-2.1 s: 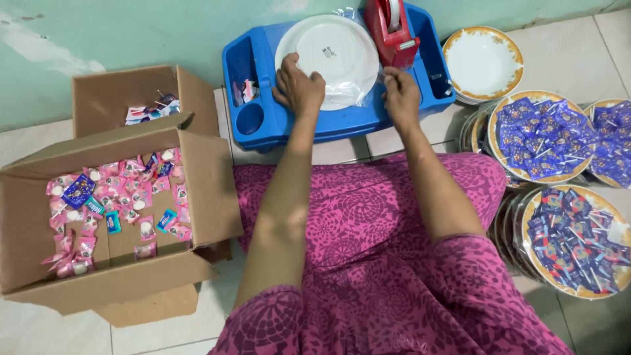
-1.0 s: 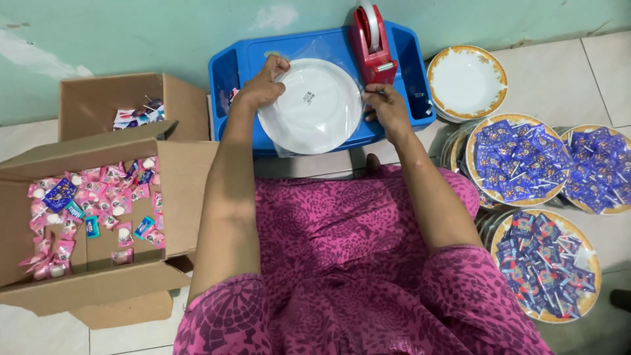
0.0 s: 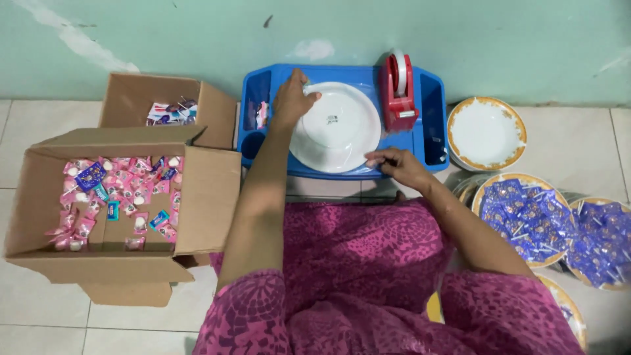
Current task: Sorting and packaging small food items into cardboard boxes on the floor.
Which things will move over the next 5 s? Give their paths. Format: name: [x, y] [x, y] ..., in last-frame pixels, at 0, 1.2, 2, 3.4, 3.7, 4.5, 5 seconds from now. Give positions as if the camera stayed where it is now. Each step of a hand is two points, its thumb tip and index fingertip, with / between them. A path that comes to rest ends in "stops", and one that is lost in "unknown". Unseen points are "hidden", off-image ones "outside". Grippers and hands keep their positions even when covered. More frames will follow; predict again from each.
left hand: [319, 95]/[305, 82] [333, 165]/[327, 163] [335, 150]/[321, 132] [334, 146]/[318, 128] stops
right hand: [378, 168]/[365, 155] [348, 168]/[350, 167] [343, 146]/[351, 148] [405, 112]/[413, 106] [413, 117]/[417, 126] [409, 129]/[410, 131] [338, 139]/[352, 128]

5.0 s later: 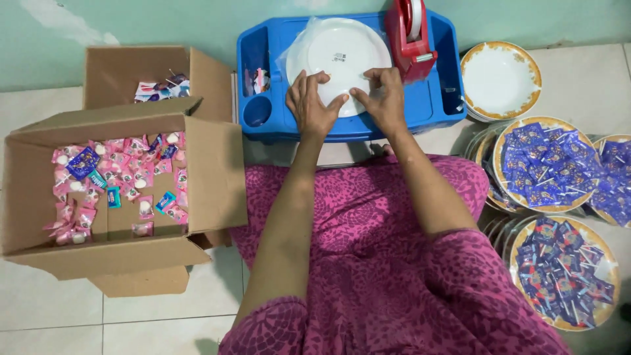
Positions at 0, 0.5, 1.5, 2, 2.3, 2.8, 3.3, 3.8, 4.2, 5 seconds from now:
plastic-wrapped plate of lollipops: [338, 66] [338, 67] [337, 67] [338, 67] [338, 67] [337, 67] [345, 79] [346, 82] [348, 76] [349, 73]
left hand: [346, 98]/[327, 81] [344, 95]/[329, 82] [343, 96]/[327, 78] [342, 97]/[328, 82] [342, 98]/[326, 77] [337, 86]/[318, 70] [314, 81]/[326, 55] [333, 95]/[327, 70] [327, 67]/[333, 55] [347, 139]/[351, 128]
right hand: [351, 91]/[367, 76] [364, 80]/[372, 71] [349, 93]/[350, 88] [362, 103]/[348, 86] [369, 91]/[359, 73] [396, 84]/[390, 81] [417, 86]/[412, 83] [408, 90]/[404, 85] [391, 119]/[383, 106] [366, 121]/[368, 123]

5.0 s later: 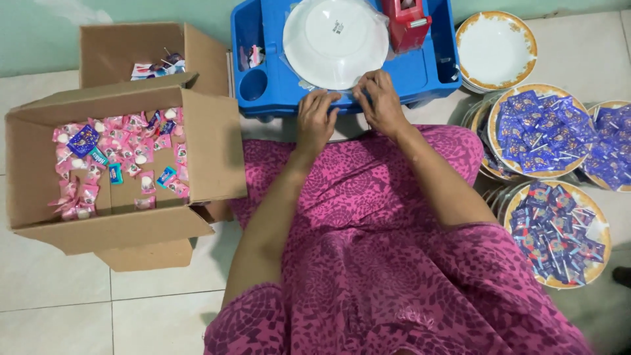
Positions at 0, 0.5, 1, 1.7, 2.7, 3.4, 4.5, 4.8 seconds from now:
left hand: [338, 109]/[341, 97] [335, 109]/[339, 101] [343, 102]/[339, 100] [336, 92]/[329, 81] [342, 70]/[326, 44] [342, 63]/[325, 41] stops
right hand: [356, 90]/[357, 92] [362, 100]/[362, 96] [346, 103]/[347, 99] [347, 89]/[349, 92] [344, 73]/[358, 86] [426, 8]/[425, 7] [419, 27]/[419, 37] [418, 27]/[415, 44]

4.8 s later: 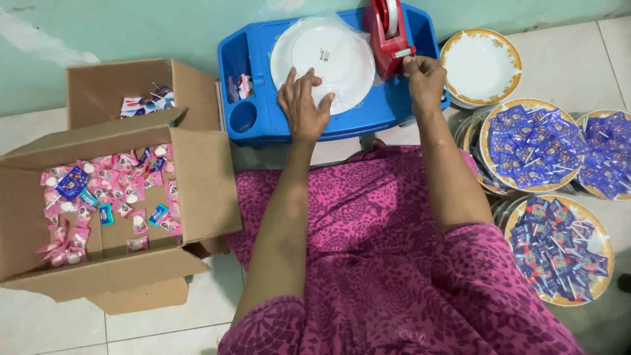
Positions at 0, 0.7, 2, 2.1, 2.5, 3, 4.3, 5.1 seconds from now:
plastic-wrapped plate of lollipops: [322, 66] [323, 66] [322, 66] [321, 66] [321, 66] [322, 68] [320, 83] [325, 60]
left hand: [332, 91]/[314, 71] [332, 95]/[320, 86] [328, 95]/[315, 73] [328, 95]/[315, 72] [329, 93]/[314, 71] [330, 94]/[313, 72] [331, 112]/[320, 85] [292, 66]/[284, 38]
right hand: [408, 55]/[406, 71] [341, 95]/[351, 82] [334, 92]/[333, 88] [334, 92]/[333, 88] [343, 97]/[333, 84] [363, 91]/[358, 72] [363, 104]/[370, 107] [375, 17]/[372, 32]

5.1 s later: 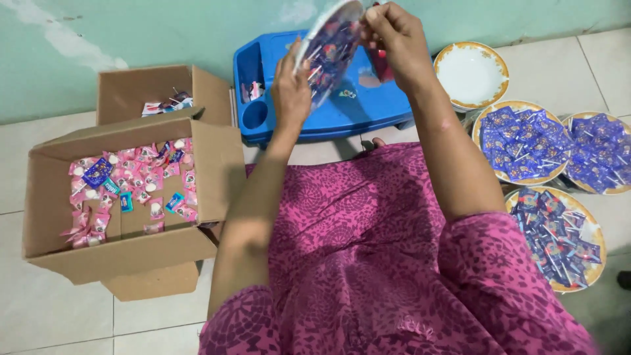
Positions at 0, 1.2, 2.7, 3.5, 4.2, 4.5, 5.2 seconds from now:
plastic-wrapped plate of lollipops: [329, 53] [350, 122] [571, 231] [566, 149] [538, 136] [535, 135] [541, 136]
left hand: [301, 60]/[295, 39] [297, 106]/[312, 120] [517, 209]/[522, 209] [511, 134]/[518, 128] [496, 120]/[496, 112] [490, 118]/[500, 115] [469, 68]/[458, 59]
right hand: [370, 14]/[368, 28] [354, 137]/[361, 106] [630, 217]/[620, 222] [618, 146]/[618, 145] [576, 136]/[587, 133] [575, 136]/[589, 132] [572, 75]/[587, 64]

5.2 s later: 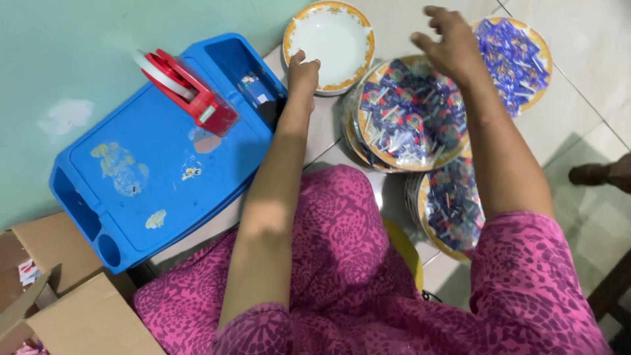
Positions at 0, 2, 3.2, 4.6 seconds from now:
empty white plate with gold rim: [329, 46] [177, 95] [147, 169] [70, 267]
left hand: [314, 61]/[301, 52] [73, 113]/[35, 105] [125, 209]/[90, 188] outside
right hand: [414, 34]/[425, 9] [239, 57]/[238, 41] [201, 154]/[203, 137] [32, 317]/[26, 312]

